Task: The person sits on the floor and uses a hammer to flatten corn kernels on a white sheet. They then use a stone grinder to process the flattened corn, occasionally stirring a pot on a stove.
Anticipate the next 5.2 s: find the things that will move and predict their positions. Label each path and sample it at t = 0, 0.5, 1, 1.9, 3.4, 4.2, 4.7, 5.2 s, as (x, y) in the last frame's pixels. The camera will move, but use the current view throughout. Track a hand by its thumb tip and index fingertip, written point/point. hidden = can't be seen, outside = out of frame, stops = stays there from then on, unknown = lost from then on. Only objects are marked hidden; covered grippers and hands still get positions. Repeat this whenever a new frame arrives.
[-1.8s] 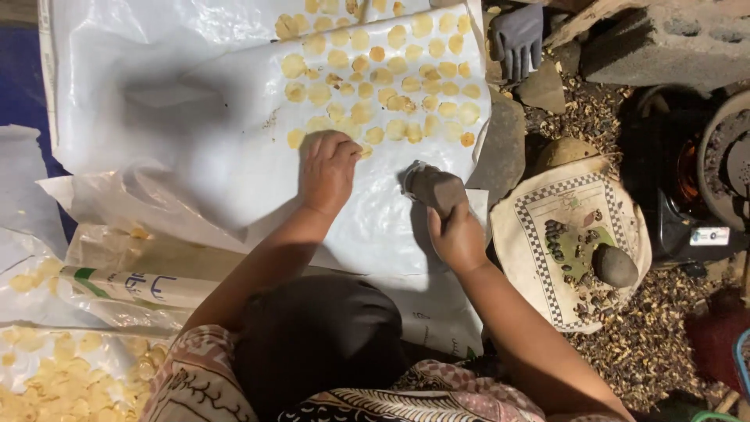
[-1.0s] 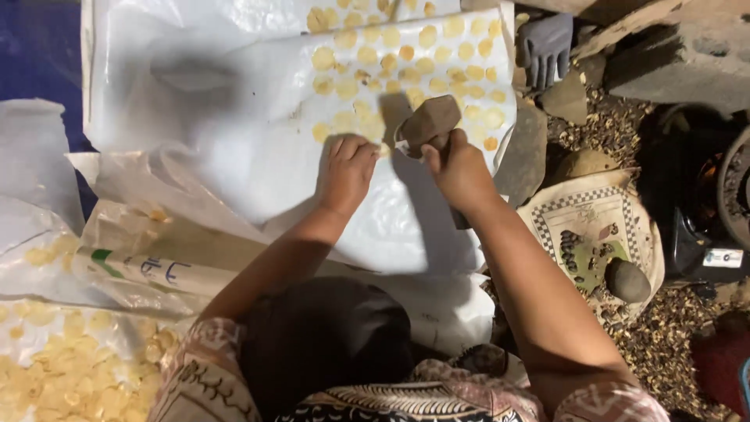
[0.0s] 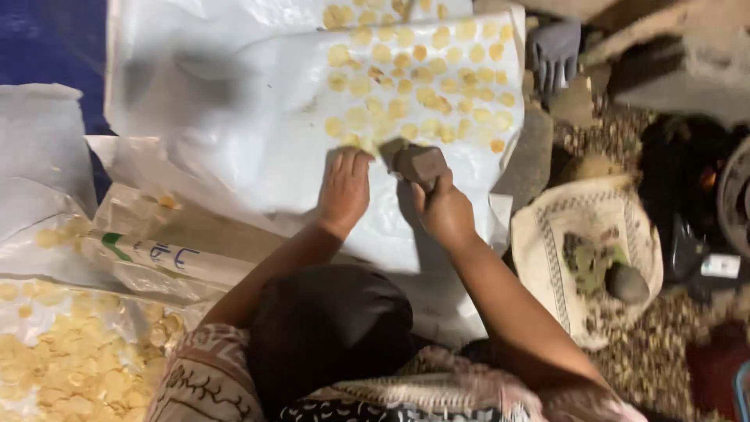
metal hammer: (423, 168) (420, 162) (418, 152) (397, 154) (429, 231) (546, 263) stops
perforated skimmer with wooden handle: (743, 223) (743, 223) (743, 223) (743, 223) (743, 223) (743, 223) (743, 230) (705, 238)
left hand: (368, 165)/(372, 160) (372, 166)/(375, 153) (370, 171)/(374, 157) (341, 163)/(336, 146) (378, 180)/(349, 129) (307, 223)/(292, 185) unknown
right hand: (415, 186)/(442, 181) (416, 180)/(441, 174) (413, 174)/(437, 171) (394, 174)/(425, 169) (416, 243)/(439, 241) (684, 321)/(663, 305) (743, 315)/outside (714, 307)/(703, 297)

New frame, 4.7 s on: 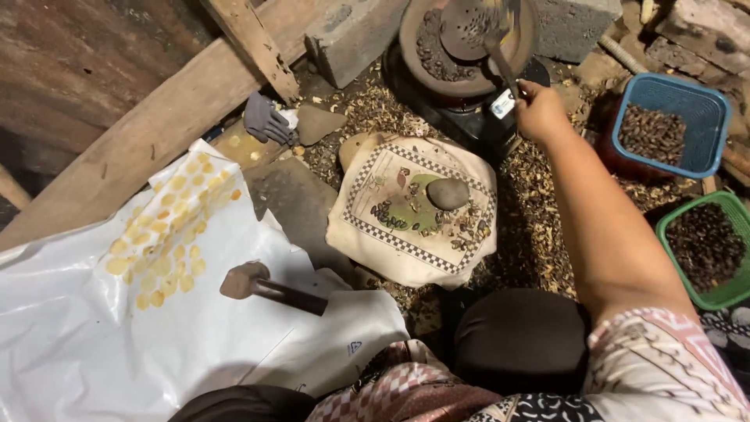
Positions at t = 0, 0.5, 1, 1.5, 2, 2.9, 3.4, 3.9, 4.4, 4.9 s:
round grey stone: (448, 193) (448, 193) (448, 193) (448, 193) (448, 193) (448, 193) (448, 193) (430, 198) (434, 209) (412, 208)
perforated skimmer with wooden handle: (485, 42) (475, 74) (481, 49) (459, 65) (490, 51) (465, 58) (508, 114) stops
right hand: (524, 104)/(522, 86) (507, 121)/(502, 118) (517, 102)/(521, 96) (491, 114)/(493, 112) (523, 112)/(525, 105) (508, 108)/(513, 100) (411, 211)/(400, 201) (437, 221)/(437, 196) (431, 222)/(439, 197) (410, 218)/(412, 191)

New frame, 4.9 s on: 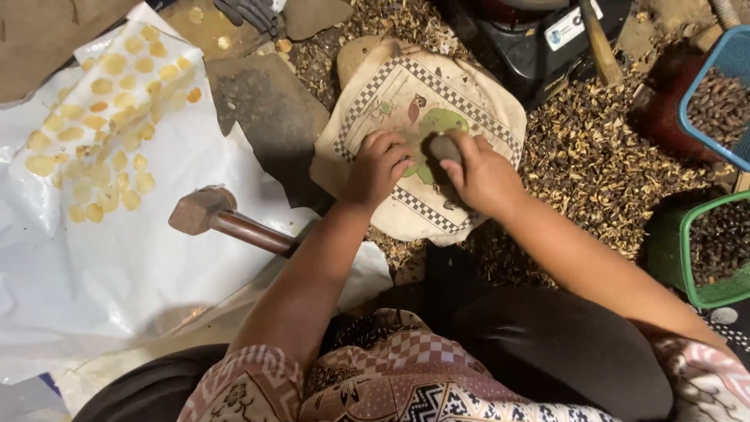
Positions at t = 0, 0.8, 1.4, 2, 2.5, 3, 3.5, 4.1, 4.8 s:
round grey stone: (444, 149) (428, 146) (421, 152) (423, 151) (441, 167) (426, 149) (423, 158) (426, 149) (412, 155)
left hand: (413, 161)/(413, 152) (412, 164)/(407, 141) (402, 160)/(401, 152) (402, 161)/(405, 144) (425, 162)/(418, 153) (400, 162)/(403, 148) (409, 163)/(402, 155) (396, 166)/(394, 150) (400, 165)/(396, 148)
right hand: (444, 162)/(451, 129) (435, 160)/(438, 125) (427, 165)/(429, 138) (430, 165)/(433, 135) (453, 181)/(452, 156) (434, 160)/(433, 130) (436, 169)/(434, 144) (432, 159)/(436, 133) (421, 166)/(421, 133)

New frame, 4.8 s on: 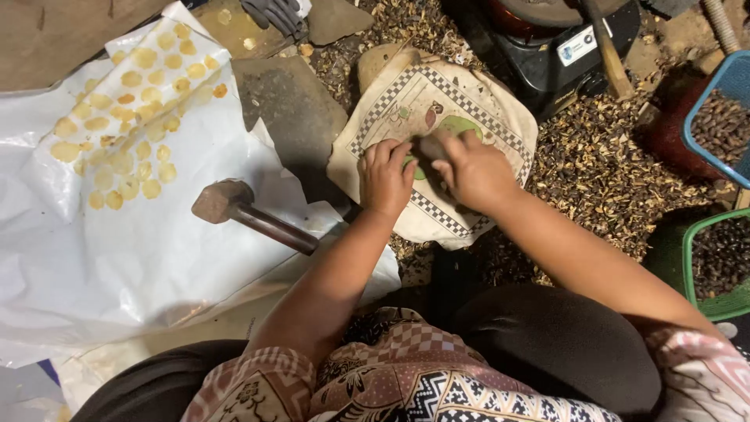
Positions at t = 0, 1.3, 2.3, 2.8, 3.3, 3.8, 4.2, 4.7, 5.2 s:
round grey stone: (432, 148) (434, 148) (436, 142) (444, 159) (446, 134) (468, 122) (509, 100) stops
left hand: (414, 163)/(411, 147) (406, 168)/(409, 157) (407, 164)/(411, 151) (423, 159)/(420, 151) (426, 166)/(422, 148) (423, 161)/(420, 148) (428, 146)/(423, 145) (426, 177)/(428, 172) (417, 168)/(425, 162)
right hand: (437, 163)/(438, 131) (440, 161)/(445, 138) (440, 155)/(444, 130) (451, 180)/(448, 157) (449, 155)/(455, 128) (471, 138)/(459, 111) (440, 188)/(443, 188) (447, 168)/(450, 165) (484, 171)/(483, 166)

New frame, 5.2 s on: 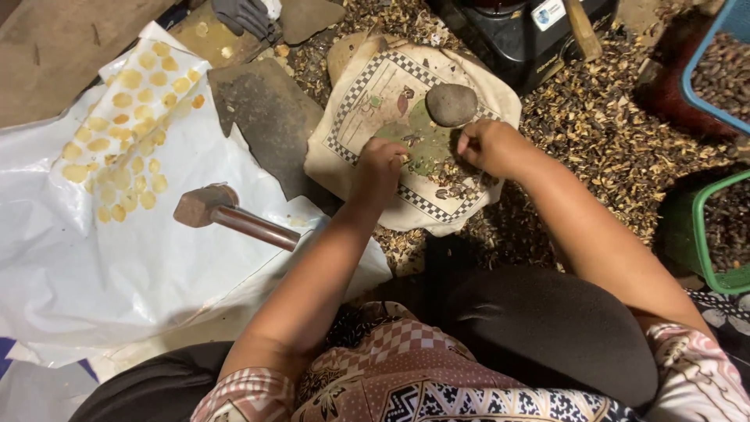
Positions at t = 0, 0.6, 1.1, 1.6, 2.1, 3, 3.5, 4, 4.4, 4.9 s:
handful of yellow kernels: hidden hidden hidden hidden hidden (413, 164) (425, 187) (440, 207) hidden hidden
left hand: (400, 158)/(409, 151) (404, 149)/(397, 152) (397, 143)/(401, 166) (415, 148)/(430, 161) (421, 164)/(425, 163) (438, 150)/(427, 146) (425, 165)/(435, 155) (440, 188)/(444, 184) (130, 196)/(135, 163) (196, 210)/(192, 201)
right hand: (469, 158)/(469, 151) (448, 171)/(446, 167) (445, 173)/(441, 168) (450, 157)/(448, 152) (450, 177)/(450, 177) (478, 138)/(481, 139) (444, 165)/(446, 160) (452, 195)/(448, 187) (509, 151)/(515, 138) (239, 240)/(258, 220)

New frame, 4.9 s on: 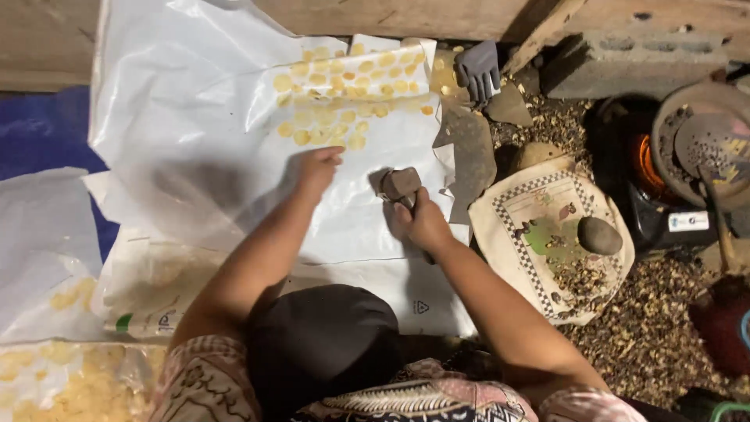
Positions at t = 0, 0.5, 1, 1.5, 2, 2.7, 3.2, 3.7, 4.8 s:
metal hammer: (403, 191) (479, 133) (431, 141) (430, 128) (462, 89) (414, 124) (424, 113) (406, 141) (406, 117)
left hand: (335, 158)/(338, 149) (400, 159)/(400, 153) (379, 148)/(377, 143) (371, 153)/(372, 148) (388, 147)/(382, 143) (369, 154)/(368, 147) (384, 159)/(382, 153) (365, 149)/(361, 150) (374, 144)/(367, 139)
right hand: (395, 205)/(412, 201) (463, 153)/(467, 168) (421, 162)/(444, 164) (421, 150)/(444, 150) (455, 117)/(436, 149) (411, 145)/(432, 144) (417, 135)/(438, 134) (408, 160)/(428, 157) (404, 143)/(429, 141)

